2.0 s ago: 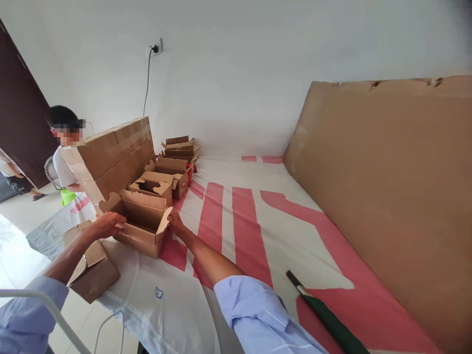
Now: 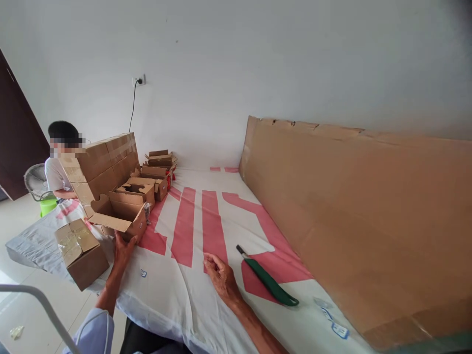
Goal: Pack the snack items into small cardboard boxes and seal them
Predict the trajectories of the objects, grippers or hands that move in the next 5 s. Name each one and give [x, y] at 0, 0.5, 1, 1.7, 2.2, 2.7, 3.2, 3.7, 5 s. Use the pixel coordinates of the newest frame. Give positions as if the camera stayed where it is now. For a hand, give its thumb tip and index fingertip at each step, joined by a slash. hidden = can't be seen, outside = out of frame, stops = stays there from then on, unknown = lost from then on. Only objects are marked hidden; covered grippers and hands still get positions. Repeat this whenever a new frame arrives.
empty open cardboard box: [127, 214] [128, 211] [125, 213] [118, 218] stops
small scrap of clear tape: [143, 273] [143, 273] [143, 273] [147, 272] [136, 273] [128, 272] hidden hidden hidden
right hand: [203, 259]/[201, 257] [202, 260]/[200, 258] [153, 277]/[150, 273] [143, 268]/[147, 277] [136, 265]/[138, 272] [128, 263]/[131, 270] [124, 259]/[127, 267] [137, 272]/[139, 281] [137, 273]/[137, 282]

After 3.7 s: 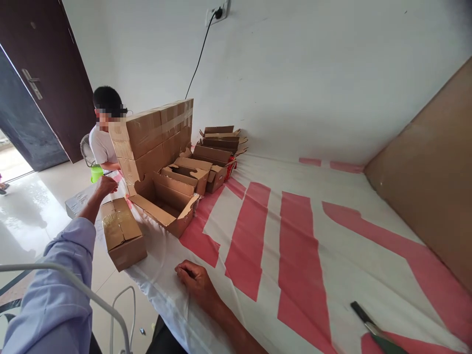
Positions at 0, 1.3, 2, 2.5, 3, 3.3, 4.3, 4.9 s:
small taped cardboard box: [123, 234] [123, 234] [121, 235] [177, 270] [223, 281] [229, 286] [225, 277] [234, 288]
green utility knife: [378, 334] [378, 334] [378, 334] [378, 334] [378, 334] [373, 326] [284, 273] [309, 272]
left hand: [121, 181]/[118, 183] [120, 177]/[116, 175] [110, 203]/[108, 208] [143, 247]/[145, 237] [175, 259]/[178, 242] [184, 268]/[181, 258] [192, 269]/[186, 244] [191, 273]/[191, 257]
right hand: [177, 269]/[177, 278] [175, 269]/[174, 278] [172, 274]/[169, 275] [223, 288]/[209, 267] [299, 302]/[273, 292] [384, 350]/[381, 336] [307, 306]/[292, 298] [343, 314]/[316, 307]

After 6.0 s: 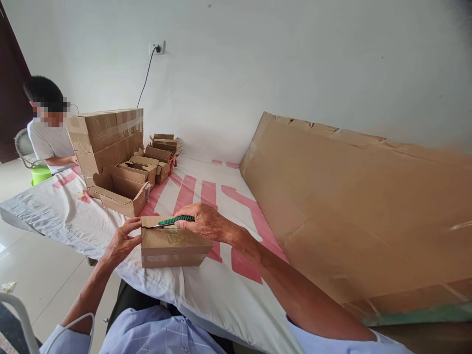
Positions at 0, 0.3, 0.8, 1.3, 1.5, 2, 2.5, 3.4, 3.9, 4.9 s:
green utility knife: [177, 219] [171, 214] [173, 217] [185, 210] [184, 215] [229, 220] [237, 253] [256, 265] stops
left hand: [149, 235]/[153, 225] [146, 235]/[154, 223] [144, 236]/[151, 228] [152, 235]/[155, 227] [151, 236]/[155, 226] [151, 236]/[156, 225] [153, 236]/[158, 220] [145, 251]/[145, 209] [141, 267]/[149, 215] [156, 243]/[155, 217]
right hand: [178, 222]/[173, 225] [171, 215]/[175, 225] [175, 218]/[186, 225] [181, 213]/[190, 220] [184, 216]/[188, 223] [223, 217]/[224, 225] [240, 259]/[236, 251] [193, 270]/[192, 243] [190, 267]/[191, 243] [213, 226]/[208, 219]

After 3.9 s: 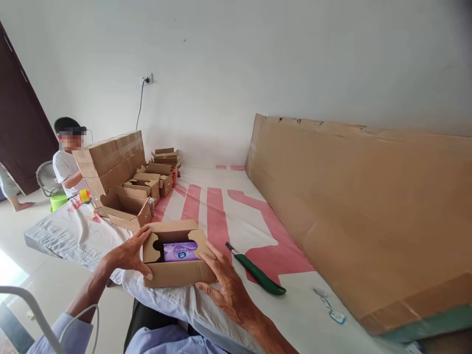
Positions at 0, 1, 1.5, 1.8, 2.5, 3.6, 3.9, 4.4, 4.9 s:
purple packet: [181, 252] [181, 252] [181, 252] [181, 252] hidden [173, 217] [175, 218] stops
left hand: [150, 281]/[155, 229] [162, 257]/[160, 230] [144, 244]/[149, 235] [163, 265]/[154, 233] [162, 264]/[154, 231] [163, 224]/[164, 211] [165, 229]/[165, 212] [166, 232]/[166, 213] [167, 233]/[167, 214]
right hand: [198, 279]/[196, 254] [217, 235]/[213, 228] [213, 241]/[204, 242] [195, 254]/[194, 248] unknown

